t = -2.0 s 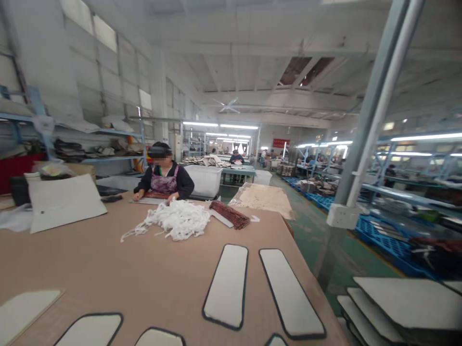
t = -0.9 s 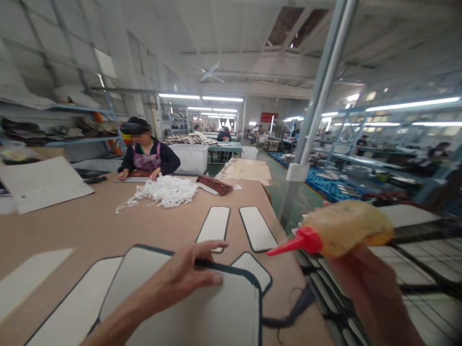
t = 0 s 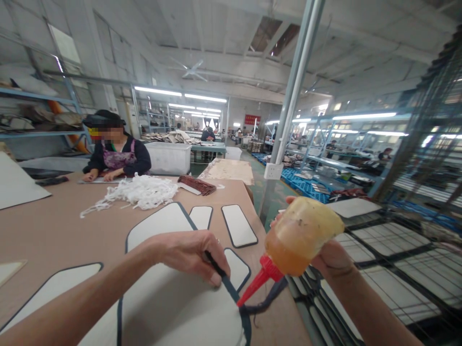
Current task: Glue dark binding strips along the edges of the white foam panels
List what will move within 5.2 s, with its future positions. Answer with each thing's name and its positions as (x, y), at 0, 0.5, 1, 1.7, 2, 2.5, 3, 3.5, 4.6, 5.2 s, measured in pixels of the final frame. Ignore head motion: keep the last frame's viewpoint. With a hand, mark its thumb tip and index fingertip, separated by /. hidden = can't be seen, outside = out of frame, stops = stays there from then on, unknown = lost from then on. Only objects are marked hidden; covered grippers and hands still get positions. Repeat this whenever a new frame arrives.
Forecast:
glue squeeze bottle with red nozzle: (297, 240) (301, 247) (305, 252) (310, 257) (308, 257) (305, 261) (306, 272) (312, 278) (306, 246) (292, 244)
white foam panel with dark binding: (177, 293) (173, 297) (166, 296) (154, 295) (149, 295) (157, 296) (160, 300) (162, 298) (196, 267) (193, 270)
left hand: (222, 288)/(229, 292) (224, 294)/(229, 294) (218, 288)/(221, 287) (206, 261)/(192, 269) (206, 258)/(189, 265) (207, 250)/(192, 262) (205, 245)/(201, 255) (202, 238)/(198, 249) (193, 226)/(191, 234) (192, 229)/(188, 237)
right hand: (311, 233)/(293, 202) (320, 230)/(294, 205) (327, 236)/(298, 207) (336, 249)/(317, 218) (327, 251)/(313, 218) (329, 255)/(310, 225) (330, 256)/(309, 231) (336, 258)/(313, 236) (307, 255)/(321, 218) (297, 253)/(306, 219)

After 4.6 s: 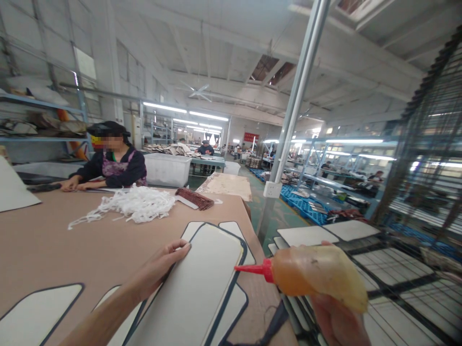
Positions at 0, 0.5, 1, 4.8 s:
glue squeeze bottle with red nozzle: (312, 273) (297, 270) (295, 271) hidden
white foam panel with dark binding: (193, 293) (190, 297) (190, 298) (192, 275)
left hand: (194, 245)/(190, 253) (192, 248)/(187, 256) (193, 248)/(187, 256) (174, 232)/(175, 231)
right hand: (315, 283)/(325, 243) (303, 280)/(310, 242) (300, 280)/(305, 242) unknown

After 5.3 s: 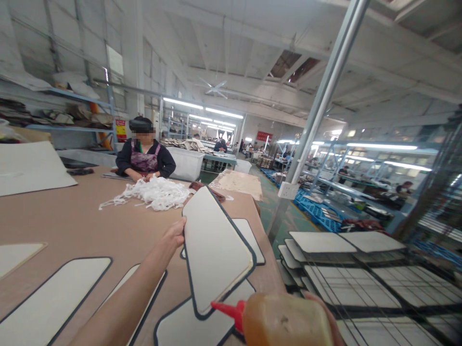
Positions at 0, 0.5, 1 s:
glue squeeze bottle with red nozzle: hidden (339, 262) (312, 253)

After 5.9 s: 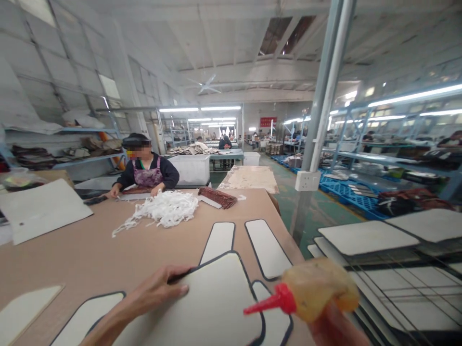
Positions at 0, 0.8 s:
glue squeeze bottle with red nozzle: (312, 289) (325, 282)
white foam panel with dark binding: (199, 312) outside
left hand: (190, 289)/(202, 273) (162, 329)/(187, 305)
right hand: (330, 291)/(323, 275) (336, 296)/(320, 260)

